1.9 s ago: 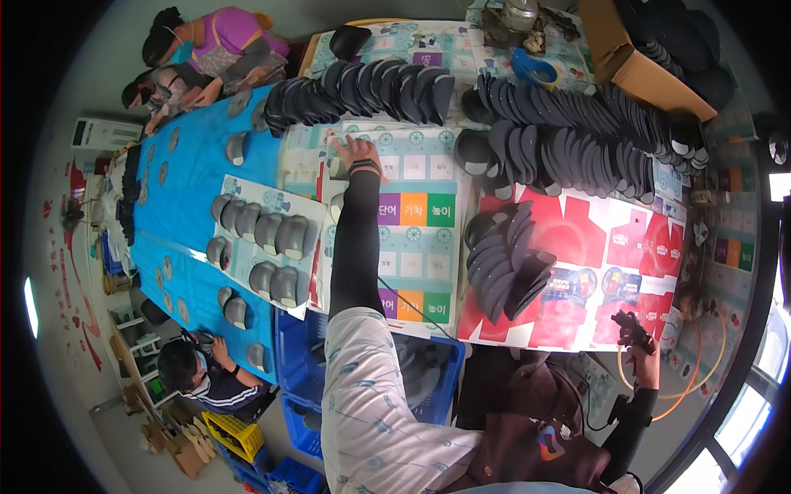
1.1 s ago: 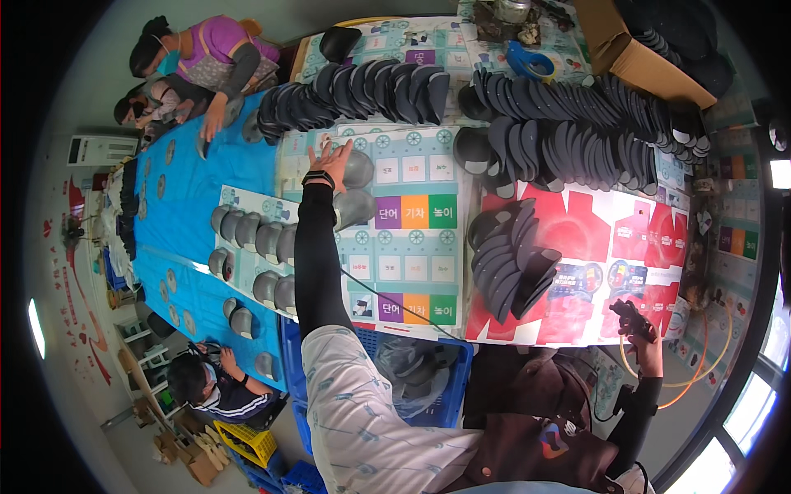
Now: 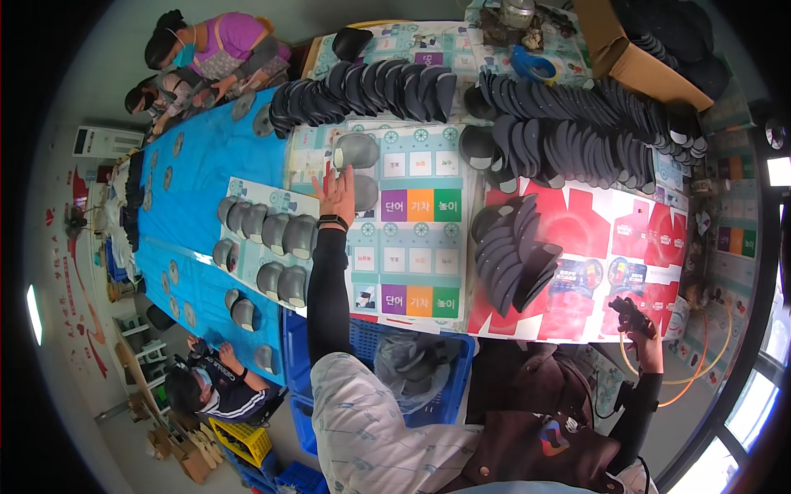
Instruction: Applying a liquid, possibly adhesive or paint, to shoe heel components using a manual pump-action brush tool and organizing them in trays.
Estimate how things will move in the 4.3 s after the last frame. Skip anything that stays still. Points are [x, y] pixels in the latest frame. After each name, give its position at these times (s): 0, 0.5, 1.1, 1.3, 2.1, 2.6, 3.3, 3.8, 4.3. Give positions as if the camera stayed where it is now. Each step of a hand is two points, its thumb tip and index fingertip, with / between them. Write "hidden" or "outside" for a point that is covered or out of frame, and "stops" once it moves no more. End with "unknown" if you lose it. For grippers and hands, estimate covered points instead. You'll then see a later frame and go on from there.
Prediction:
black spray gun with hoses: [632, 317] [631, 316] [662, 322] [661, 317] [662, 329] [666, 324] [645, 319] [648, 309] [647, 312]
dark curved heel piece: [540, 270] [540, 270] [542, 275] [517, 273] [532, 286] [594, 310] [598, 299] [608, 299] [613, 301]
dark curved heel piece: hidden hidden hidden hidden [533, 273] [592, 282] stops
left hand: [348, 206]/[348, 165] [453, 273]/[425, 259] [533, 295]/[523, 287] [507, 296]/[494, 295] [516, 292]/[506, 298] [585, 317]/[579, 303] [585, 292]/[580, 288] [595, 293]/[587, 289] [601, 295]/[590, 288]
right hand: [633, 334]/[629, 314] [630, 332]/[632, 310] [662, 336]/[659, 321] [662, 333]/[658, 320] [662, 343]/[657, 333] [665, 337]/[661, 330] [649, 324]/[645, 319] [650, 317]/[646, 311] [653, 323]/[649, 317]

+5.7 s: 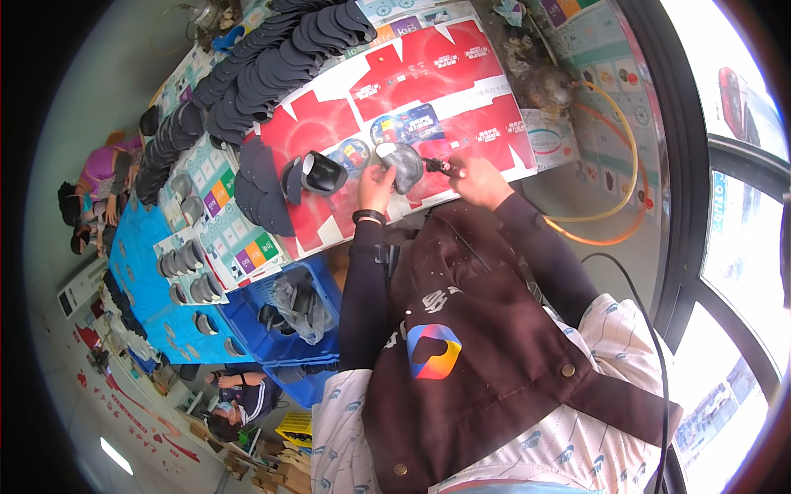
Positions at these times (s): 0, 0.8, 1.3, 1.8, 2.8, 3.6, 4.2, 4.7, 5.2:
black spray gun with hoses: [441, 167] [417, 159] [409, 164] [411, 172] [461, 135] [399, 168] [393, 180] [449, 177] [461, 136]
dark curved heel piece: [400, 165] [389, 169] [389, 169] [389, 169] [361, 169] [215, 223] [198, 229] stops
dark curved heel piece: [324, 173] [324, 173] [324, 173] [324, 173] [324, 173] [324, 173] [324, 173] [328, 177] [311, 188]
left hand: [392, 168]/[380, 165] [346, 188]/[345, 186] [334, 201]/[333, 198] [345, 192]/[346, 190] [351, 178]/[348, 183] [219, 232]/[219, 226] [275, 204]/[270, 195] [334, 155]/[338, 155] [308, 197]/[301, 201]
right hand: [456, 174]/[451, 168] [420, 163]/[417, 160] [416, 174]/[411, 165] [419, 181]/[412, 170] [468, 153]/[459, 139] [406, 186]/[401, 170] [399, 200]/[394, 181] [458, 201]/[448, 182] [474, 158]/[457, 145]

